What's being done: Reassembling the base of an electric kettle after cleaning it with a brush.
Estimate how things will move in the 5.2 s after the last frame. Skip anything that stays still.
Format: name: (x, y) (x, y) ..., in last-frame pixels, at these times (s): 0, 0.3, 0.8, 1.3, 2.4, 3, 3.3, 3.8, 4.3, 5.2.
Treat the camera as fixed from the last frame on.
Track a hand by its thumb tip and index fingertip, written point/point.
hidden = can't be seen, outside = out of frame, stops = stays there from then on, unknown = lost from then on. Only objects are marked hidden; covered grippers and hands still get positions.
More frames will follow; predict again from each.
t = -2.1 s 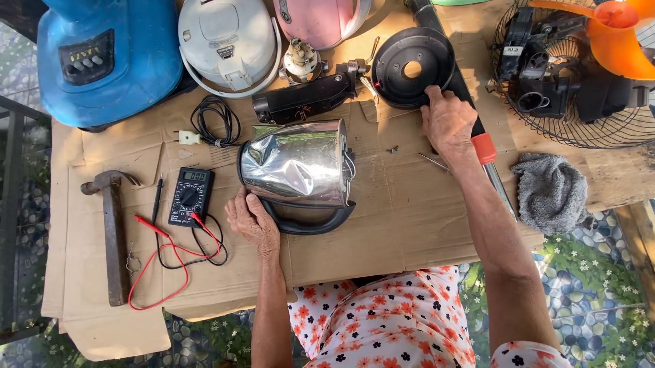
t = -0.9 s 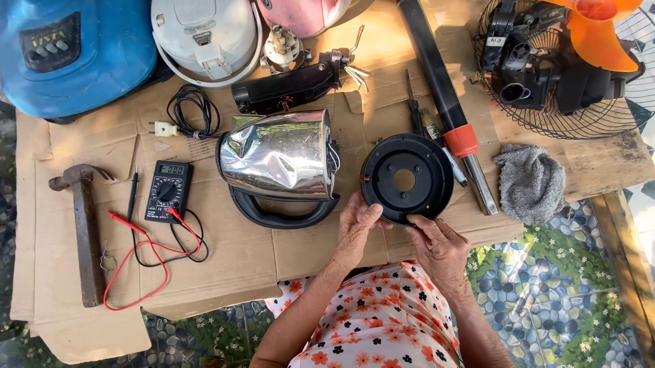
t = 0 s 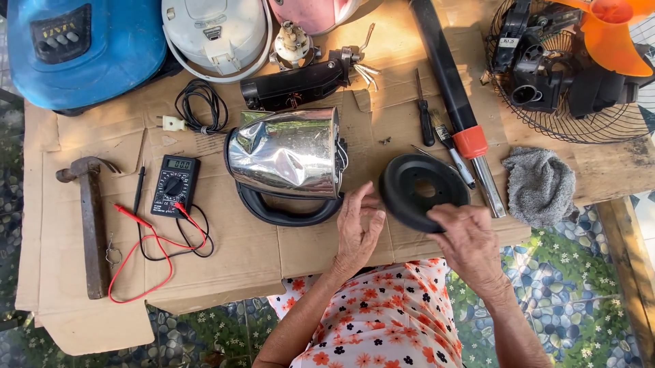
round black plastic kettle base cover: (425, 191) (419, 191) (396, 184) (384, 184) (389, 175) (394, 178) (390, 175) stops
small paintbrush with black and grey handle: (449, 145) (449, 145) (449, 145) (452, 138) (414, 186) (420, 197) (419, 202) (421, 209) (432, 174) (437, 195)
left hand: (380, 212)/(370, 184) (409, 229)/(421, 204) (385, 202)/(373, 187) (374, 188)/(361, 176) (373, 189)/(367, 178) (377, 189)/(371, 179) (373, 190)/(367, 182) (372, 190)/(362, 181) (372, 189)/(367, 181) (378, 190)/(371, 180)
right hand: (431, 231)/(431, 210) (429, 229)/(421, 216) (459, 170)/(466, 167) (463, 161)/(472, 157) (426, 202)/(418, 195) (440, 207)/(430, 203) (439, 209)/(430, 209) (444, 217)/(433, 214) (449, 184)/(450, 185) (457, 199)/(449, 202)

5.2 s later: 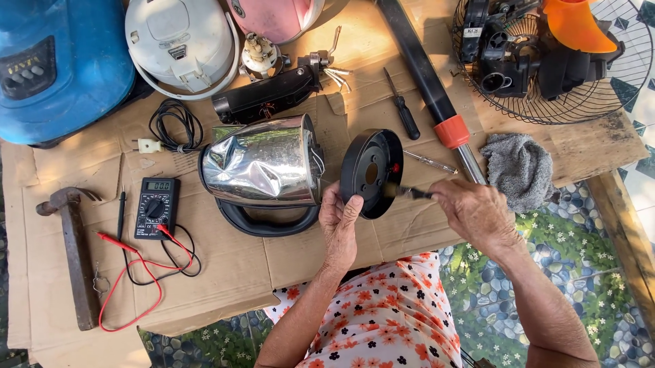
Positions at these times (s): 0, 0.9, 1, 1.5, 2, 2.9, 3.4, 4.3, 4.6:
round black plastic kettle base cover: (372, 174) (372, 174) (372, 174) (371, 173) (373, 174) (379, 175) (395, 162) (395, 188) (393, 188)
small paintbrush with black and grey handle: (416, 193) (427, 168) (412, 178) (406, 186) (404, 194) (406, 206) (476, 168) (410, 177) (420, 161)
left hand: (360, 192)/(352, 184) (363, 193)/(352, 184) (363, 193)/(358, 187) (357, 193)/(349, 185) (359, 192)/(352, 185) (361, 199)/(357, 186) (394, 205)/(378, 179) (395, 222)/(399, 215) (394, 229)/(387, 205)
right hand: (440, 193)/(433, 197) (446, 181)/(447, 180) (435, 192)/(437, 195) (426, 186)/(421, 188) (425, 189)/(421, 189) (426, 205)/(417, 197) (505, 174)/(499, 166) (431, 187)/(426, 182) (433, 170)/(433, 168)

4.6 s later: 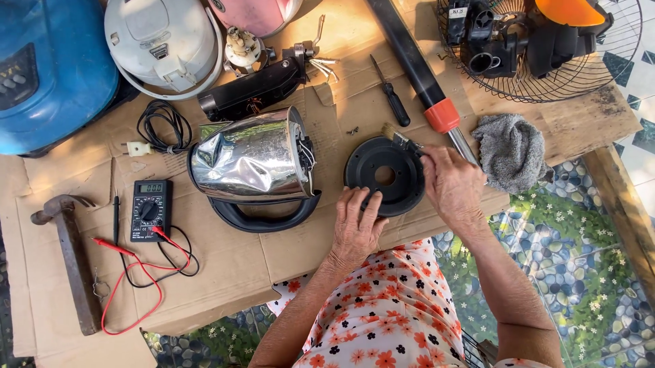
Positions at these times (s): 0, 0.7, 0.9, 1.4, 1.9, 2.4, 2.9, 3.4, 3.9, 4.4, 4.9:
round black plastic kettle base cover: (385, 176) (389, 170) (387, 168) (386, 170) (382, 192) (381, 190) (384, 188) (389, 189) (325, 126) (283, 138) (318, 153)
small paintbrush with black and grey handle: (411, 147) (411, 184) (429, 155) (409, 176) (441, 164) (440, 189) (427, 174) (425, 160) (412, 165) (389, 108) (363, 112)
left hand: (388, 216)/(380, 193) (367, 187)/(352, 159) (364, 179)/(347, 154) (359, 172)/(345, 151) (359, 181)/(351, 163) (375, 173)/(352, 148) (369, 159)/(370, 141) (380, 165)/(382, 142) (289, 116)/(273, 89) (234, 138)/(213, 118) (275, 151)/(254, 127)
right hand: (424, 155)/(425, 153) (430, 186)/(425, 185) (446, 163)/(443, 159) (429, 181)/(421, 178) (461, 172)/(454, 168) (453, 204)/(449, 198) (432, 190)/(431, 183) (432, 181)/(429, 175) (422, 179)/(424, 170) (406, 136)/(398, 114) (395, 153)/(383, 135)

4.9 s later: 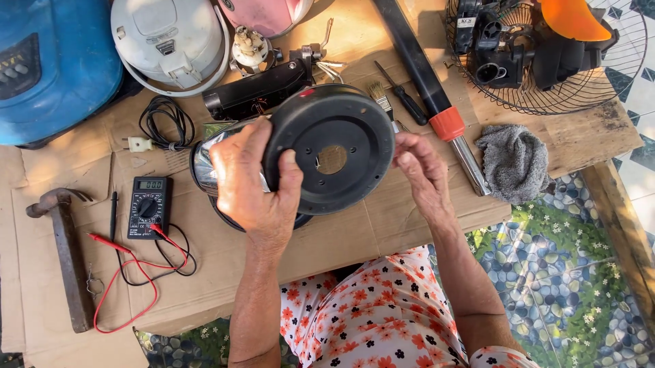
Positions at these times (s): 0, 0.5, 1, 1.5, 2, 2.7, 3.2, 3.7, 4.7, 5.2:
round black plastic kettle base cover: (330, 153) (380, 154) (376, 152) (335, 154) (343, 144) (352, 151) (329, 156) (312, 164) (315, 147) (310, 146)
dented steel electric kettle with black handle: (251, 164) (251, 164) (251, 164) (264, 162) (260, 160) (259, 159) (260, 162) (258, 164) (256, 161) (255, 157)
left hand: (286, 149)/(266, 124) (364, 202)/(352, 183) (324, 194)/(291, 161) (225, 160)/(204, 137) (219, 159)/(201, 136) (210, 159)/(198, 138) (213, 162)/(200, 141) (213, 161)/(201, 141) (214, 161)/(201, 141) (208, 154)/(200, 134)
right hand: (403, 157)/(392, 138) (384, 165)/(401, 118) (346, 135)/(352, 136) (326, 145)/(328, 134) (323, 139)/(330, 125) (322, 148)/(341, 109) (323, 145)/(331, 130) (324, 163)/(311, 141) (327, 193)/(326, 161) (325, 163)/(321, 139)

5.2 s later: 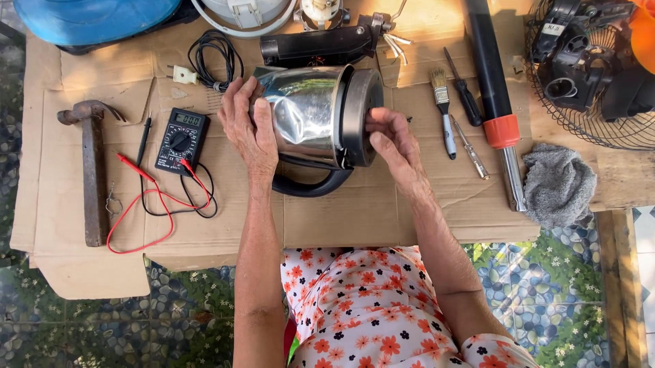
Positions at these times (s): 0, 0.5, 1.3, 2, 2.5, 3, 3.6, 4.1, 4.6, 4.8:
round black plastic kettle base cover: (362, 118) (366, 105) (362, 81) (363, 100) (366, 103) (351, 98) (347, 87) (318, 77) (311, 78) (314, 83)
dented steel electric kettle with black handle: (302, 116) (303, 108) (303, 99) (310, 107) (298, 109) (282, 112) (277, 114) (268, 110) (264, 111) (262, 113)
left hand: (260, 99)/(256, 77) (257, 83)/(257, 69) (258, 62)/(264, 61) (267, 73)/(267, 63) (346, 177)/(322, 165) (334, 172)/(300, 173) (311, 166)/(281, 168) (294, 162)/(273, 166) (288, 161)/(268, 160) (286, 164)/(265, 166)
right hand: (375, 137)/(374, 113) (367, 113)/(374, 91) (356, 111)/(370, 74) (359, 146)/(373, 114) (357, 150)/(374, 118) (346, 126)/(362, 97) (334, 112)/(351, 87) (324, 116)/(315, 86) (323, 139)/(311, 88) (325, 139)/(312, 93)

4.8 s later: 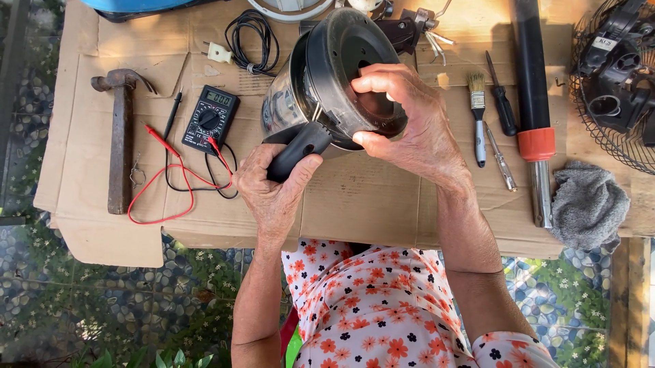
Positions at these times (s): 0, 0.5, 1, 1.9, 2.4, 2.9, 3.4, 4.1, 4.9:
round black plastic kettle base cover: (358, 77) (343, 74) (341, 76) (341, 81) (343, 80) (337, 78) (354, 81) (360, 85) (391, 81)
dented steel electric kettle with black handle: (300, 102) (296, 104) (295, 105) (295, 109) (296, 108) (293, 108) (305, 110) (312, 112) (362, 117)
left hand: (318, 156)/(295, 156) (320, 159)/(299, 153) (316, 162)/(296, 160) (320, 167)/(297, 166) (320, 167)/(298, 167) (312, 162)/(290, 162) (329, 167)/(307, 166) (323, 163)/(302, 164) (338, 166)/(334, 172)
right hand: (361, 135)/(356, 86) (348, 138)/(338, 94) (346, 140)/(334, 100) (345, 145)/(337, 109) (349, 141)/(335, 110) (335, 152)/(329, 101) (358, 150)/(350, 114) (350, 168)/(353, 110) (389, 161)/(383, 112)

